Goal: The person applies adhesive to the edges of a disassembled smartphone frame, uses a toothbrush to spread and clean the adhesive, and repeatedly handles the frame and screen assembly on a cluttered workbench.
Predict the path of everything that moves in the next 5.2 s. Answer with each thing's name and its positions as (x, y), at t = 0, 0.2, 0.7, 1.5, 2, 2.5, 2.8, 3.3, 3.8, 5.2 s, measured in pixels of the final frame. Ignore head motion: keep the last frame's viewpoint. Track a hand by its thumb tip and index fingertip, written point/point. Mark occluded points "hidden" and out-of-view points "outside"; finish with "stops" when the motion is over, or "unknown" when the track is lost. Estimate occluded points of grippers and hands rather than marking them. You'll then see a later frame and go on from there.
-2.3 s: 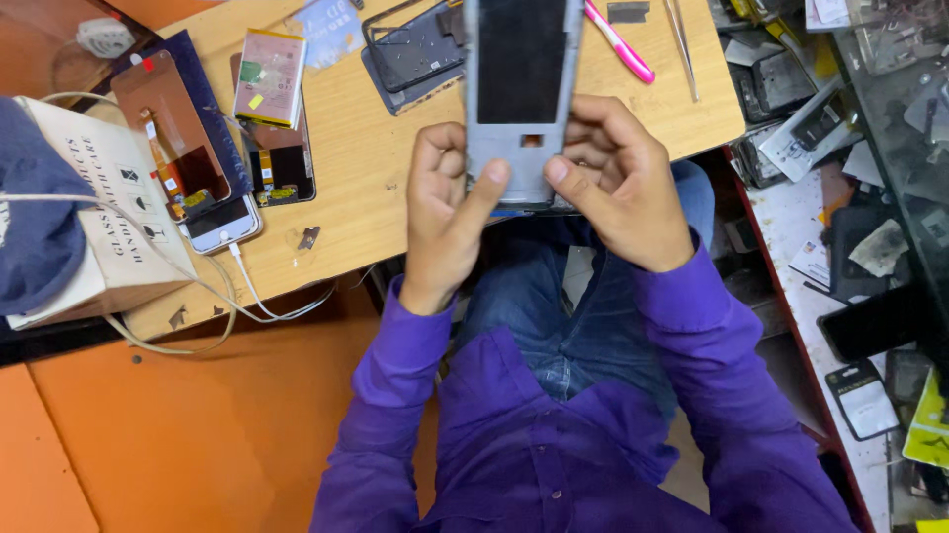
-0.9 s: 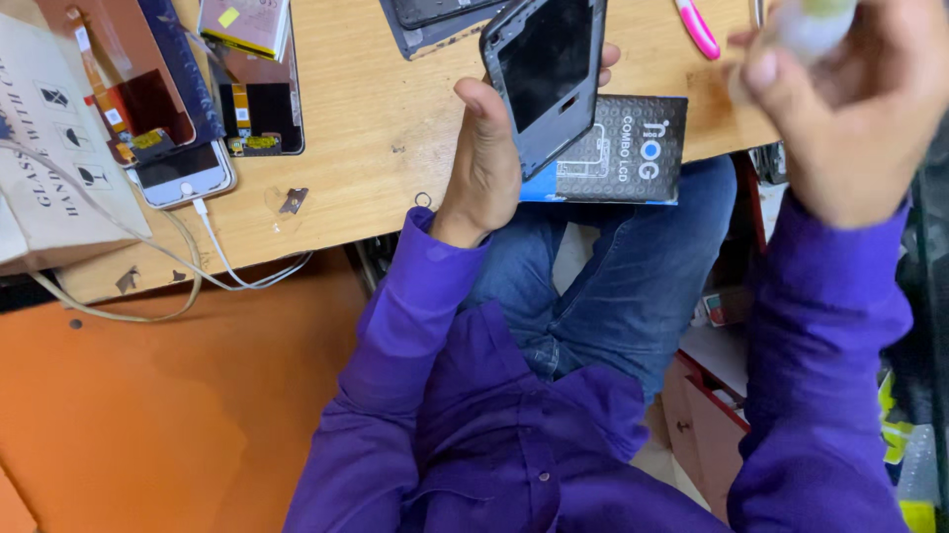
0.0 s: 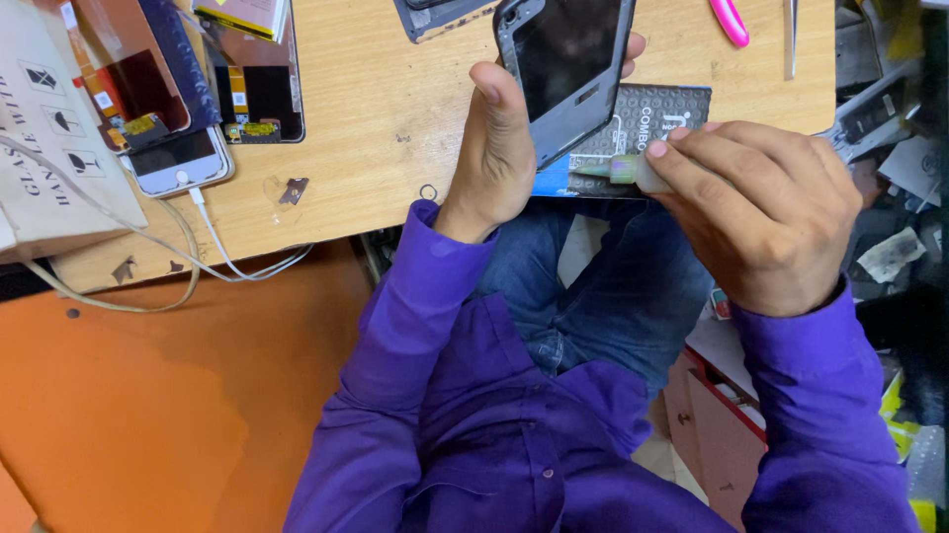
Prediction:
gray smartphone frame: (564, 62) (567, 61) (562, 62) (564, 62) (564, 62) (558, 65) (559, 63) (560, 65) (562, 67) (534, 51)
small adhesive bottle: (641, 170) (641, 171) (636, 167) (638, 169) (646, 164) (650, 161) (655, 159) (666, 153) (687, 144) hidden
left hand: (484, 87)/(611, 32) (484, 84)/(613, 29) (480, 80)/(612, 29) (486, 76)/(621, 17) (488, 73)/(623, 13) (486, 81)/(614, 24) (486, 85)/(611, 31) (486, 91)/(609, 43) (488, 91)/(607, 38) (466, 49)/(588, 28)
right hand: (654, 179)/(657, 150) (658, 180)/(660, 154) (665, 172)/(659, 153) (669, 169)/(652, 153) (683, 168)/(668, 156) (689, 164)/(673, 152) (698, 164)/(681, 151) (703, 154)/(685, 145) (741, 169)/(721, 142) unknown

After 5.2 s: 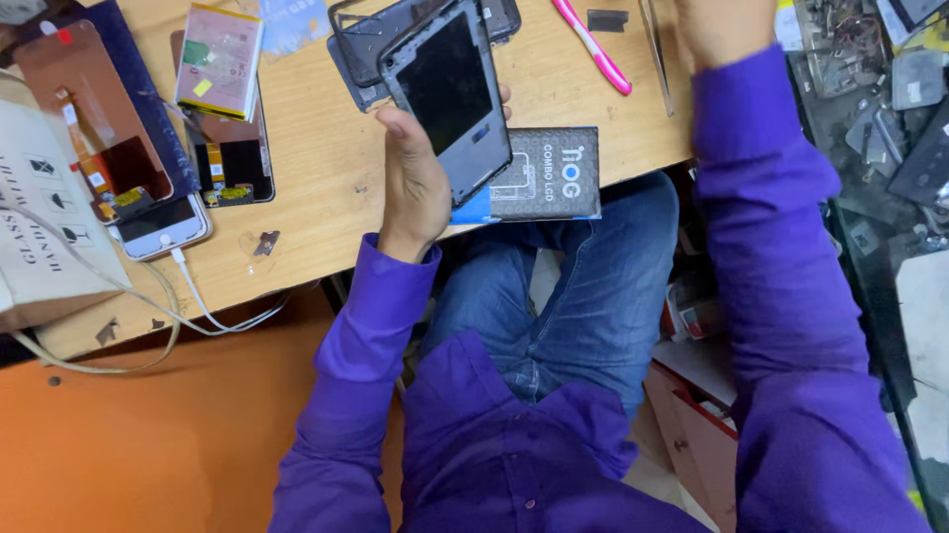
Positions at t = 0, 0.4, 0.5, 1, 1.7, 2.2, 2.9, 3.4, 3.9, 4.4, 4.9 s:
gray smartphone frame: (448, 98) (407, 94) (410, 104) (423, 84) (445, 71) (449, 82) (444, 96) (436, 100) (424, 101) stops
small dark scraper blade: (607, 21) (607, 21) (607, 21) outside hidden hidden hidden hidden hidden hidden hidden
left hand: (385, 103)/(495, 74) (319, 108)/(442, 30) (337, 135)/(444, 27) (415, 148)/(485, 28) (401, 142)/(483, 54) (421, 147)/(483, 56) (436, 155)/(473, 55) (430, 151)/(477, 76) (433, 133)/(477, 65) (444, 113)/(486, 84) (435, 121)/(483, 93)

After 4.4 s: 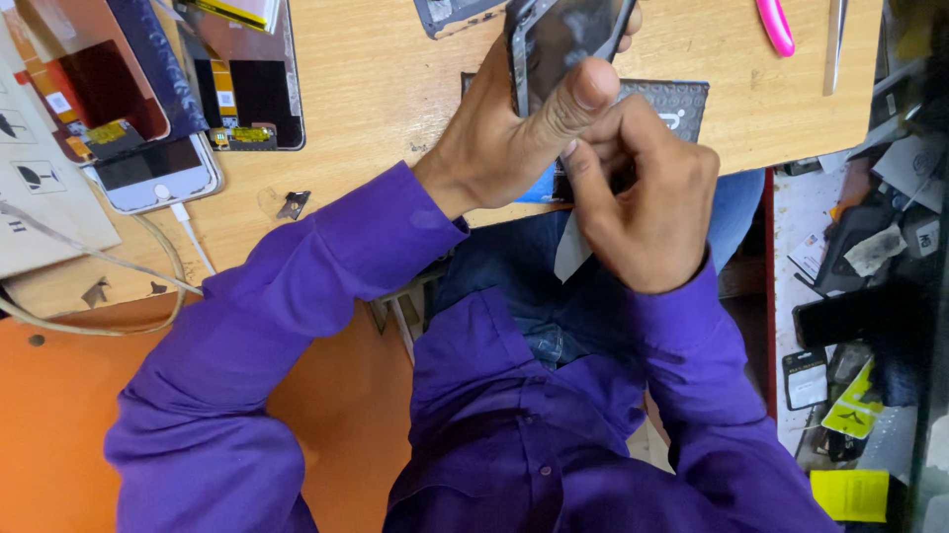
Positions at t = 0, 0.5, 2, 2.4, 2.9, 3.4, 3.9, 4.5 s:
gray smartphone frame: (569, 36) (567, 37) (579, 43) (586, 41) (530, 33) (773, 162) (672, 170) (655, 154)
small dark scraper blade: hidden hidden hidden hidden (719, 226) outside (672, 113) (716, 51)
black and blue LCD box: (584, 145) (584, 145) (584, 145) (584, 145) (584, 145) (584, 145) (598, 115) (591, 64)
left hand: (625, 68)/(639, 16) (610, 79)/(636, 30) (602, 100)/(621, 63) (624, 92)/(615, 78) (655, 220)/outside (623, 261)/(675, 140) (584, 210)/(557, 103) (559, 184)/(581, 142)
right hand: (578, 136)/(592, 136) (567, 143)/(582, 144) (560, 152)/(557, 142) (554, 149)/(560, 149) (704, 168)/(670, 190) (926, 116)/(880, 125) (635, 130)/(647, 115) (667, 59)/(689, 42)

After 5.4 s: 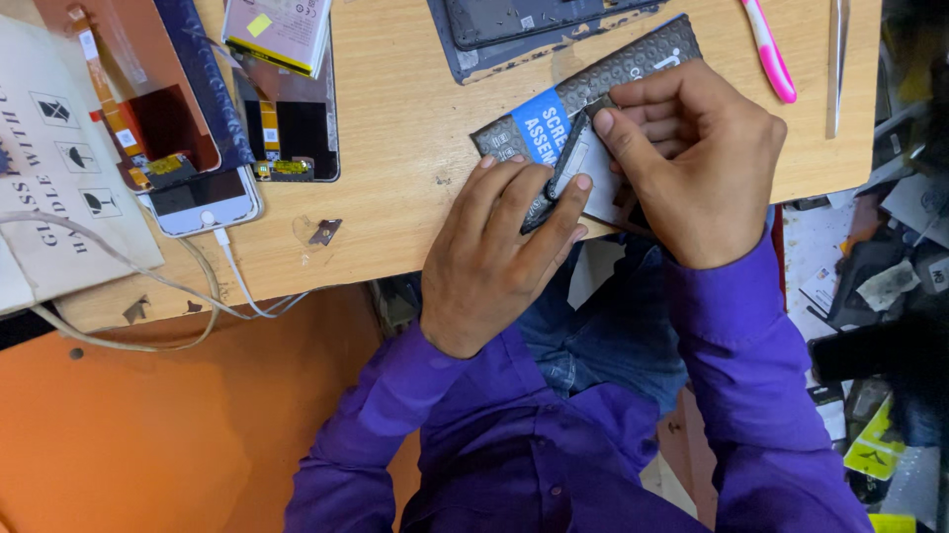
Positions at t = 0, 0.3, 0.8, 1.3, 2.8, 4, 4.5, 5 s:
gray smartphone frame: (623, 181) (620, 181) (629, 186) (633, 181) (630, 186) (669, 179) (665, 175) (662, 169)
small dark scraper blade: (599, 105) (599, 106) (595, 110) (595, 112) (589, 132) (579, 148) (575, 145) (562, 182)
left hand: (578, 232)/(587, 178) (550, 213)/(584, 174) (555, 221)/(590, 183) (560, 219)/(592, 183) (560, 212)/(558, 176) (554, 205)/(555, 172) (549, 200)/(548, 164) (547, 202)/(552, 159)
right hand: (609, 115)/(625, 101) (614, 119)/(629, 107) (602, 117)/(610, 109) (608, 121)/(615, 101) (604, 138)/(608, 126) (597, 153)/(600, 142) (592, 158)/(596, 154) (575, 175)/(583, 169)

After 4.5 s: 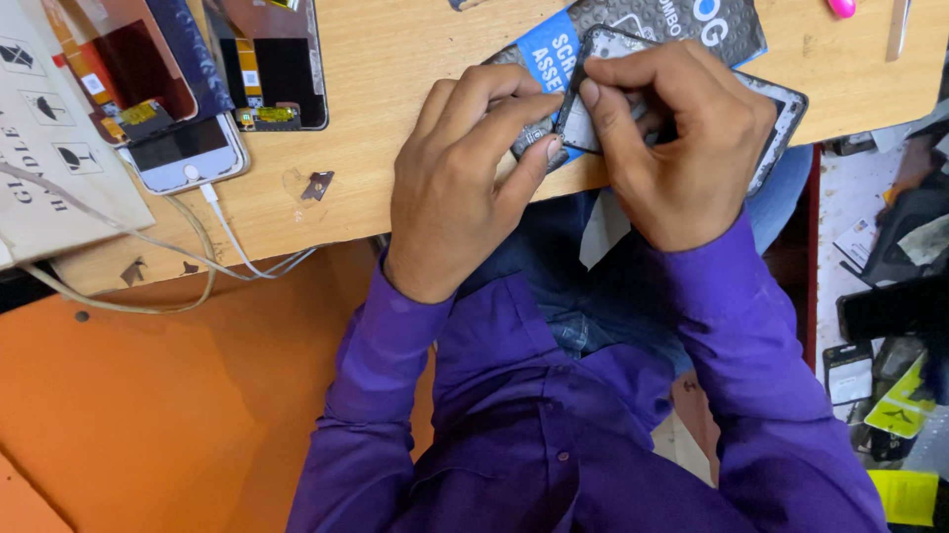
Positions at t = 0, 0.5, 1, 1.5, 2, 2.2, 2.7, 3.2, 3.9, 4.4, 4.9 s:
gray smartphone frame: (682, 110) (678, 103) (679, 103) (678, 100) (645, 82) (645, 77) (634, 119) (627, 121) stops
small dark scraper blade: (578, 77) (563, 121) (562, 113) (561, 130) (560, 139) (577, 144) (612, 30) (609, 34) (602, 45) stops
left hand: (550, 146)/(548, 102) (547, 147)/(553, 96) (550, 149)/(548, 106) (565, 166)/(554, 102) (568, 163)/(553, 109) (571, 163)/(556, 109) (589, 161)/(554, 101) stops
right hand: (598, 92)/(602, 87) (579, 114)/(587, 105) (583, 122)/(588, 110) (589, 132)/(584, 120) (594, 134)/(589, 129) (598, 124)/(602, 120) (635, 45)/(646, 33) (635, 51)/(644, 30) (629, 55)/(640, 43) (627, 63)/(631, 48) (631, 63)/(633, 45)

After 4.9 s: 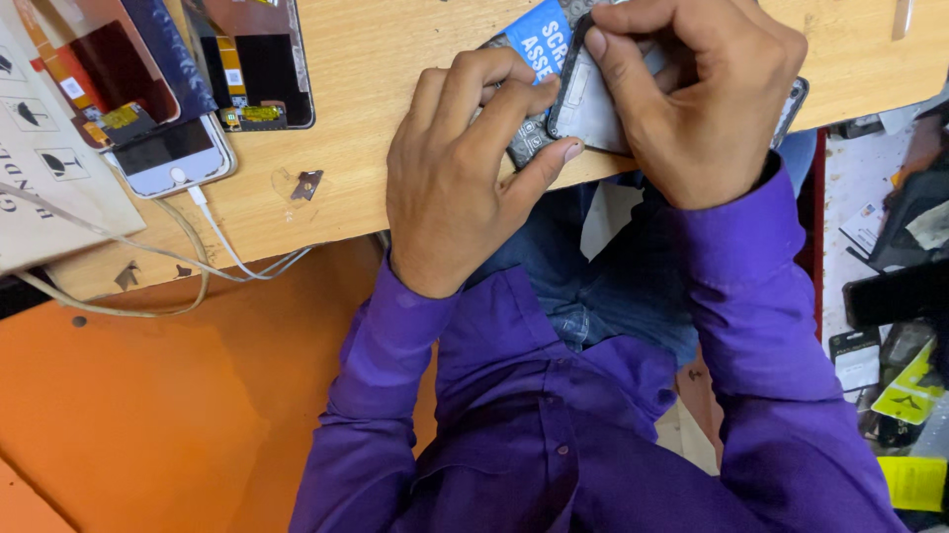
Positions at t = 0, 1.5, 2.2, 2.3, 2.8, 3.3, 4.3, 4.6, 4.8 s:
gray smartphone frame: (612, 107) (676, 87) (644, 66) (648, 65) (662, 102) (708, 78) (708, 64) (739, 23) outside
small dark scraper blade: (586, 28) (549, 115) (556, 129) (546, 129) (729, 92) (850, 105) outside hidden hidden
pink and white toothbrush: outside outside outside outside outside outside (911, 40) (933, 57) (948, 69)
left hand: (577, 151)/(544, 100) (555, 144)/(534, 92) (569, 156)/(543, 89) (568, 154)/(541, 90) (566, 152)/(540, 88) (570, 165)/(541, 114) (696, 139)/outside (706, 103)/outside (793, 65)/outside
right hand: (618, 46)/(619, 27) (574, 121)/(577, 112) (572, 122)/(567, 107) (561, 120)/(560, 104) (745, 95)/(762, 71) (865, 92)/(899, 93) outside unknown

